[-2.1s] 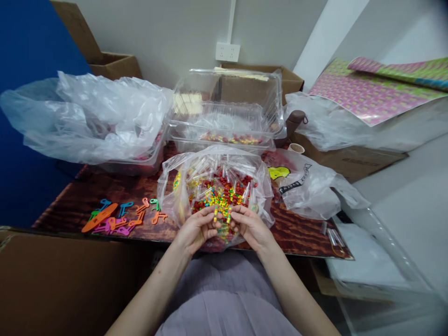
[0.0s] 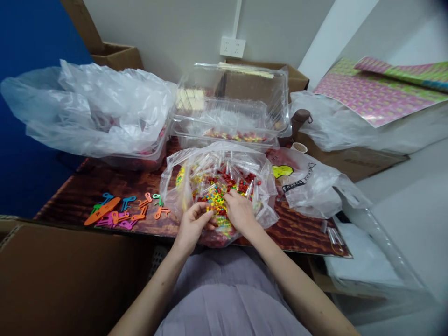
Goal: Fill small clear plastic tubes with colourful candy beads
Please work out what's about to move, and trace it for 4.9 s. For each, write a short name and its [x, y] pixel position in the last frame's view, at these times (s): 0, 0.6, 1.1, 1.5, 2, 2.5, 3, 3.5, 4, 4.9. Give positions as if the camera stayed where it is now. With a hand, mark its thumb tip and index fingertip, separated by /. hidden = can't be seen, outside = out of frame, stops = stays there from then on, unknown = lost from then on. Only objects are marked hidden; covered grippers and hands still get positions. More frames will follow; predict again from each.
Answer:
clear tube with yellow and red candy beads: [209, 210] [213, 213] [218, 215] [218, 214] [216, 211] [219, 212] [221, 214] [221, 218] [218, 211] [222, 213]
left hand: [216, 211]/[211, 208] [220, 215]/[216, 210] [225, 218]/[224, 213] [224, 218]/[223, 214] [222, 214]/[219, 211] [224, 216]/[223, 213] [226, 220]/[225, 219] [226, 219]/[230, 221] [226, 216]/[220, 213] [223, 216]/[219, 215]
right hand: [227, 201]/[224, 203] [228, 203]/[225, 206] [224, 206]/[220, 208] [228, 206]/[223, 205] [230, 196]/[228, 194] [231, 194]/[229, 191] [222, 207]/[222, 206] [223, 213]/[226, 214] [231, 194]/[229, 196] [225, 203]/[228, 202]

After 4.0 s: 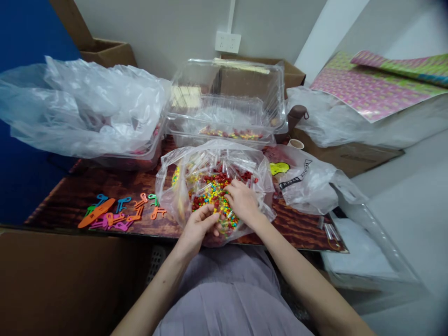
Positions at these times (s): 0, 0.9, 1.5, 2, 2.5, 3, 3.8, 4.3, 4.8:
clear tube with yellow and red candy beads: [215, 211] [218, 213] [220, 212] [224, 181] [266, 113] [254, 131] [251, 136] hidden hidden
left hand: [222, 215]/[217, 212] [219, 216]/[216, 215] [221, 215]/[219, 217] [223, 197]/[222, 193] [209, 201]/[208, 201] [218, 204]/[218, 203] [211, 211]/[214, 216] [215, 217]/[218, 216] [217, 209]/[219, 198]
right hand: [228, 193]/[226, 195] [222, 202]/[224, 201] [222, 206]/[225, 206] [236, 167]/[234, 165] [268, 120]/[260, 117] [253, 133]/[250, 122] [250, 138]/[247, 132] [238, 193]/[237, 199] [238, 206]/[235, 208]

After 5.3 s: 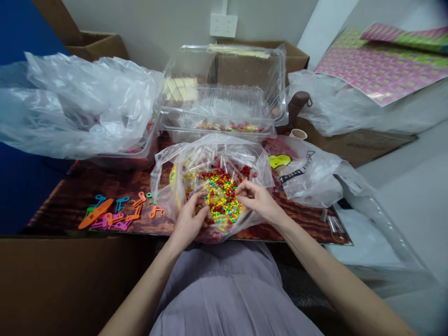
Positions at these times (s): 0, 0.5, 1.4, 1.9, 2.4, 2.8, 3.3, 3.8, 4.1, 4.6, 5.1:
left hand: [210, 207]/[210, 196] [206, 211]/[209, 206] [208, 214]/[216, 201] [208, 214]/[211, 203] [203, 213]/[207, 209] [205, 211]/[208, 214] [218, 202]/[220, 203] [210, 208]/[212, 196] [202, 206]/[206, 201] [217, 205]/[221, 205] [221, 209]/[222, 201]
right hand: [239, 199]/[237, 197] [237, 204]/[229, 199] [237, 204]/[236, 206] [237, 203]/[238, 206] [237, 203]/[238, 206] [238, 201]/[239, 203] [239, 198]/[238, 201] [229, 203]/[226, 205] [225, 202]/[221, 204] [230, 197]/[228, 198] [237, 197]/[231, 197]

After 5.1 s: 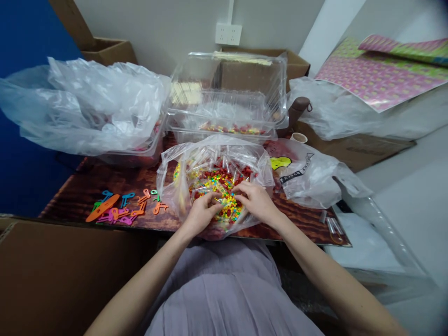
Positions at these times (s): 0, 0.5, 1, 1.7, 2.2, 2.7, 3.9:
left hand: [223, 206]/[224, 198] [220, 207]/[222, 199] [218, 210]/[223, 205] [218, 213]/[224, 206] [221, 211]/[224, 198] [224, 205]/[221, 202] [218, 206]/[219, 206]
right hand: [238, 195]/[232, 194] [235, 200]/[231, 199] [229, 203]/[226, 202] [227, 204]/[224, 203] [230, 200]/[228, 197] [224, 201]/[226, 197] [230, 198]/[236, 198]

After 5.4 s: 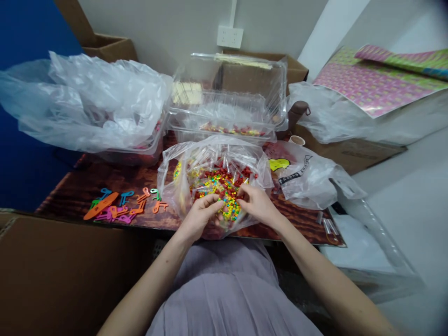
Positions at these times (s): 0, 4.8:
right hand: [239, 201]/[237, 201] [232, 214]/[227, 216]

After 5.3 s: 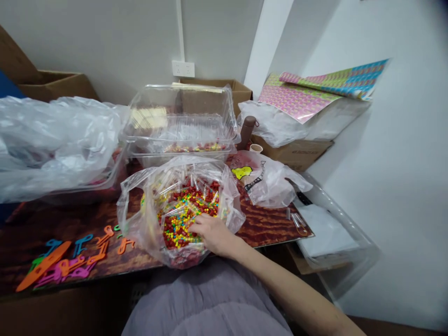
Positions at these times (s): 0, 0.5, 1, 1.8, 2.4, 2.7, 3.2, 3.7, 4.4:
clear tube with yellow and green candy beads: hidden hidden hidden hidden hidden hidden [188, 218] [186, 224] [185, 227]
right hand: [197, 233]/[190, 235] [197, 238]/[200, 238] [194, 227]/[190, 223] [211, 218]/[210, 221] [197, 220]/[193, 221] [193, 219]/[191, 217] [191, 216]/[189, 214] [191, 219]/[190, 218] [193, 238]/[191, 239]

